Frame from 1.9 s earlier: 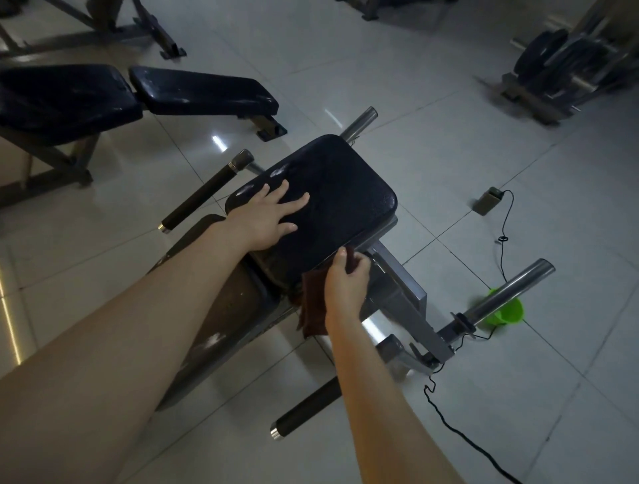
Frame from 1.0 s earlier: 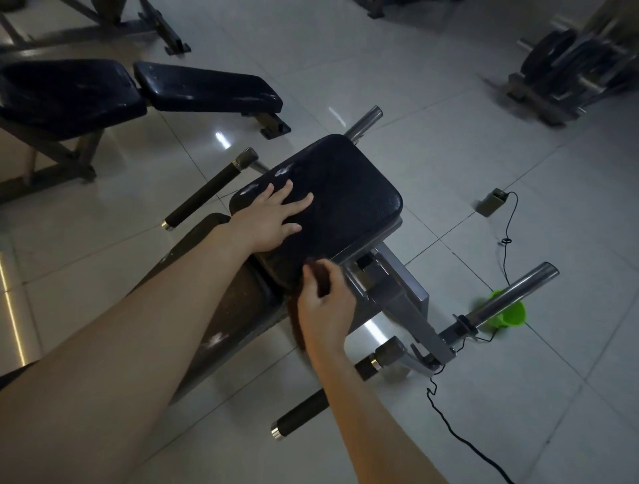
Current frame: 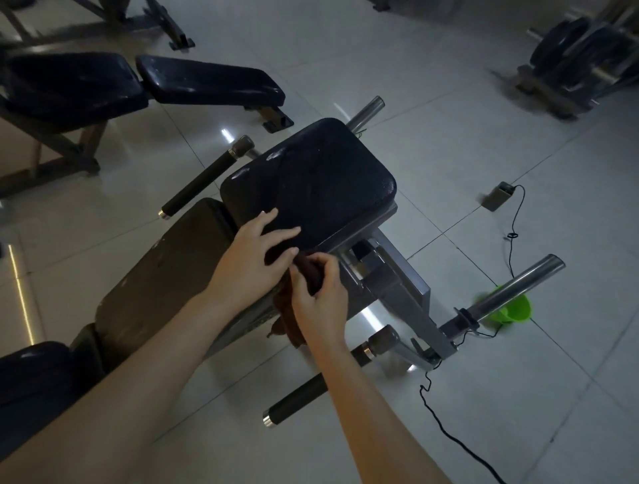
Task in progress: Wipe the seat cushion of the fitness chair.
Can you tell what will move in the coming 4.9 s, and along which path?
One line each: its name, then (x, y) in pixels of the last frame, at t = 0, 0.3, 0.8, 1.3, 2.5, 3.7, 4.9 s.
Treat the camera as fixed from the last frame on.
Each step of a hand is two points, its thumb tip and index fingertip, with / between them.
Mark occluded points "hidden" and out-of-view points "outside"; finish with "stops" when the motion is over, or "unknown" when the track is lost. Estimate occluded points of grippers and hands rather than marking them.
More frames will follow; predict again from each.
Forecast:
dark brown cleaning cloth: (293, 299) (332, 264) (357, 249) (351, 244) (318, 284) (311, 299) (371, 250)
left hand: (296, 248)/(302, 224) (311, 252)/(309, 222) (305, 265)/(303, 221) (304, 264)/(302, 221) (293, 268)/(302, 222) (287, 270)/(301, 223) (294, 274)/(302, 220)
right hand: (293, 267)/(304, 256) (323, 240)/(341, 221) (350, 221)/(359, 211) (346, 226)/(355, 216) (315, 248)/(321, 239) (305, 254)/(309, 244) (366, 210)/(373, 205)

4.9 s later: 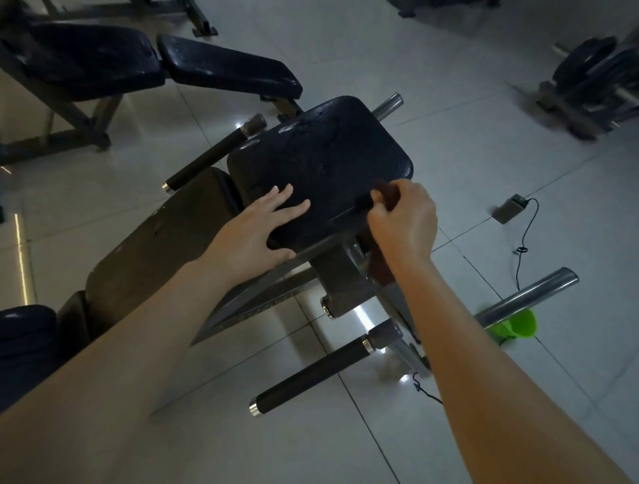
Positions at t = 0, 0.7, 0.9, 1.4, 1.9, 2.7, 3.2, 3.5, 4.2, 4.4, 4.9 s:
dark brown cleaning cloth: (379, 234) (310, 269) (368, 219) (326, 271) (287, 276) (311, 254) (286, 260) (275, 249) (331, 217) (329, 216) (315, 228)
left hand: (295, 252)/(309, 195) (258, 241)/(295, 192) (259, 241)/(296, 193) (258, 240)/(295, 190) (258, 241)/(297, 193) (260, 244)/(295, 195) (258, 241)/(295, 195) (257, 242)/(290, 189) (317, 234)/(311, 192) (310, 229)/(312, 195) (293, 216)/(298, 175)
right hand: (379, 190)/(386, 187) (310, 225)/(319, 217) (363, 196)/(374, 192) (326, 238)/(337, 227) (288, 255)/(298, 234) (297, 245)/(308, 237) (276, 244)/(286, 231) (281, 229)/(287, 206) (351, 177)/(363, 165) (326, 207)/(363, 182) (325, 217)/(333, 200)

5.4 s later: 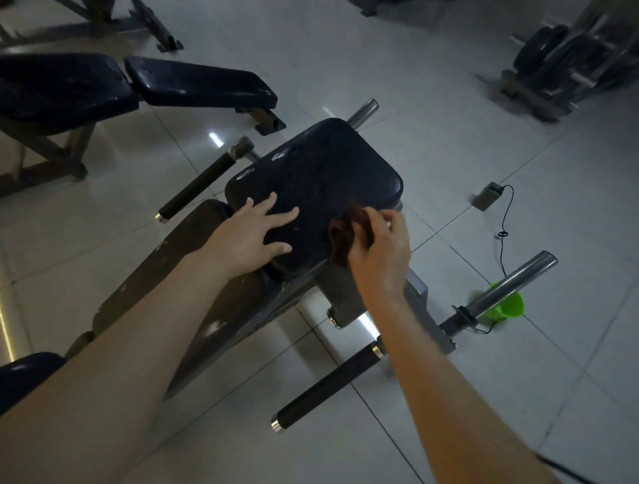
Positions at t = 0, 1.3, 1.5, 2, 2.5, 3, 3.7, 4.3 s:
dark brown cleaning cloth: (346, 234) (309, 277) (363, 236) (304, 229) (354, 176) (291, 236) (296, 256) (340, 228)
left hand: (290, 246)/(299, 204) (290, 244)/(299, 205) (290, 247)/(299, 208) (289, 245)/(300, 213) (291, 239)/(300, 200) (287, 238)/(298, 199) (307, 222)/(329, 190) (307, 224)/(330, 194)
right hand: (357, 228)/(362, 214) (314, 265)/(314, 248) (375, 221)/(381, 204) (314, 229)/(308, 211) (358, 136)/(362, 127) (296, 229)/(298, 211) (318, 246)/(328, 242) (385, 206)/(388, 213)

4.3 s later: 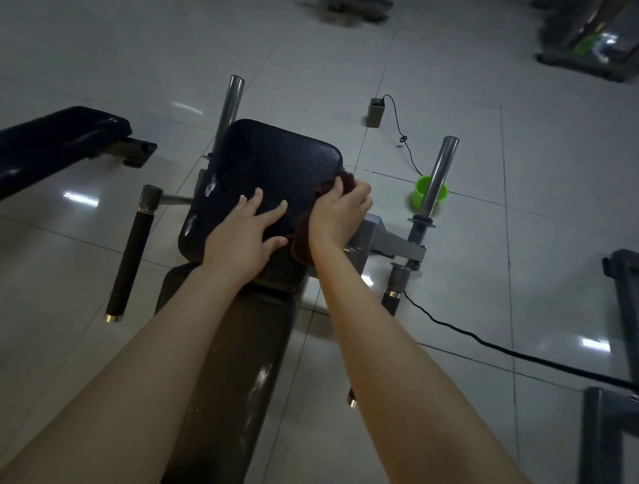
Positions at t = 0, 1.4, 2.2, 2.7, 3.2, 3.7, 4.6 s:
dark brown cleaning cloth: (312, 220) (279, 308) (287, 284) (293, 252) (286, 278) (299, 236) (295, 241)
right hand: (339, 178)/(343, 183) (308, 269)/(311, 272) (319, 240)/(322, 244) (326, 205)/(328, 212) (317, 237)/(321, 241) (331, 188)/(334, 196) (326, 191)/(330, 198)

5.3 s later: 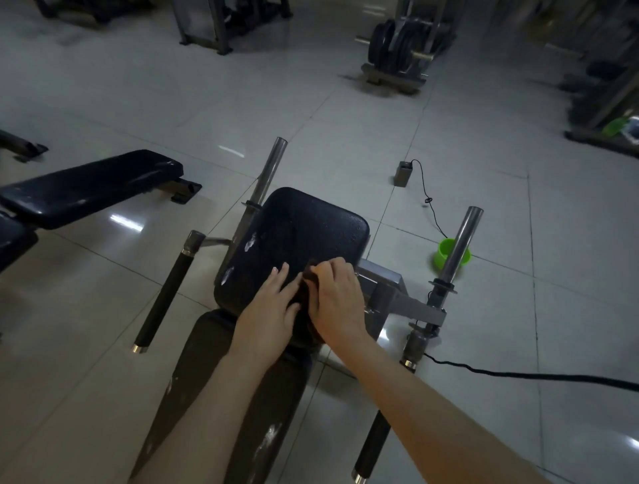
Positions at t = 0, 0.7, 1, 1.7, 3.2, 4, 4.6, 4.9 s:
dark brown cleaning cloth: (309, 294) (274, 263) (276, 232) (278, 236) (274, 234) (274, 229) (256, 274) (253, 258)
left hand: (298, 299)/(303, 265) (298, 301)/(297, 278) (302, 294)/(285, 260) (296, 294)/(275, 257) (269, 306)/(191, 308) (269, 312)/(195, 307) (276, 310)/(205, 306) (271, 314)/(199, 309)
right hand: (312, 281)/(316, 277) (249, 242)/(252, 237) (258, 209)/(257, 202) (257, 211)/(257, 203) (254, 206)/(255, 200) (259, 193)/(263, 189) (229, 254)/(223, 244) (235, 235)/(236, 228)

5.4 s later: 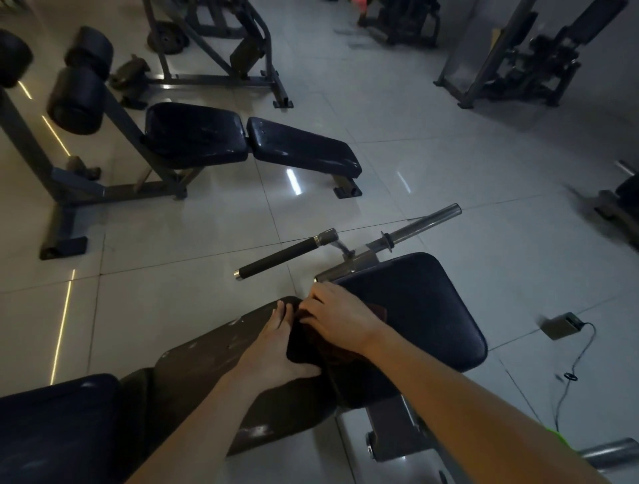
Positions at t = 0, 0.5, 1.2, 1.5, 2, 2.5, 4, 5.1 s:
dark brown cleaning cloth: (334, 327) (334, 336) (357, 272) (386, 298) (365, 302) (391, 256) (398, 254) (339, 274)
left hand: (322, 369)/(290, 297) (330, 361)/(291, 298) (328, 356)/(289, 297) (330, 353)/(289, 299) (330, 353)/(290, 301) (358, 353)/(336, 291) (356, 349)/(307, 288) (356, 350)/(307, 287)
right hand: (302, 312)/(300, 303) (305, 323)/(302, 312) (346, 239)/(353, 232) (410, 297)/(407, 278) (372, 317)/(359, 302) (389, 259)/(387, 251) (401, 248)/(402, 245) (337, 267)/(334, 266)

